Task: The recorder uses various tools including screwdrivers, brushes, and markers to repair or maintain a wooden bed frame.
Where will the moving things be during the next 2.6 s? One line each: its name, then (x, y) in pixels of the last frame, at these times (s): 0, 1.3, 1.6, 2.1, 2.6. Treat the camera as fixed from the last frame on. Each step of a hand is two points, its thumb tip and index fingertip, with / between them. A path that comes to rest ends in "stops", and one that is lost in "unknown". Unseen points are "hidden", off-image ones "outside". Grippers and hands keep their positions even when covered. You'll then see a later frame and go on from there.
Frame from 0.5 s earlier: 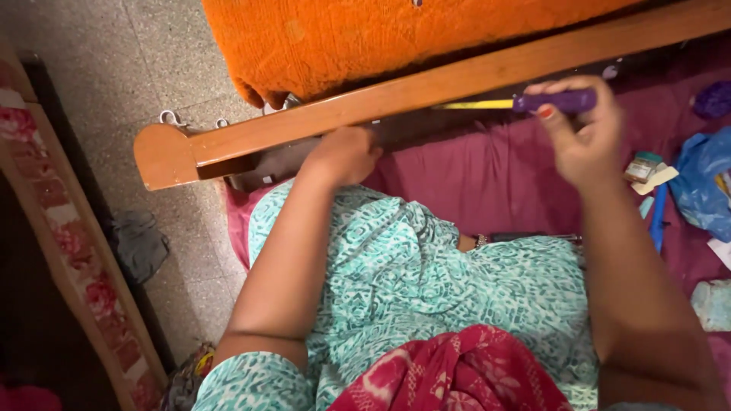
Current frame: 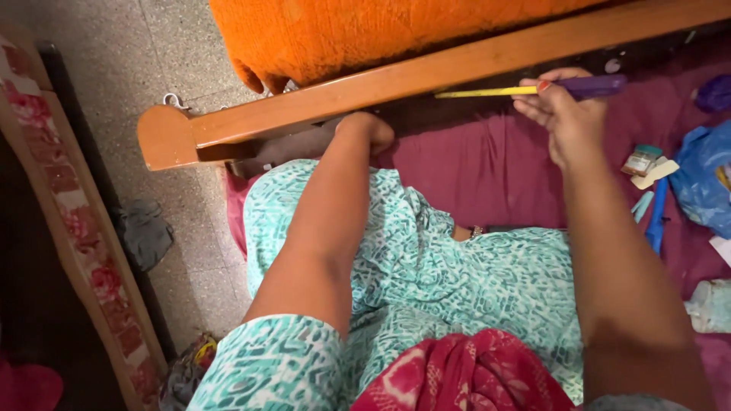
screwdriver with purple handle and yellow shaft: (535, 89) (515, 110) (492, 119) (514, 116) (512, 115)
left hand: (375, 150)/(378, 149) (392, 141)/(401, 116) (462, 132)/(474, 103) (468, 121)/(481, 106) (432, 134)/(474, 101)
right hand: (541, 87)/(544, 78) (507, 100)/(498, 100) (484, 109)/(473, 111) (495, 109)/(486, 110) (497, 108)/(491, 107)

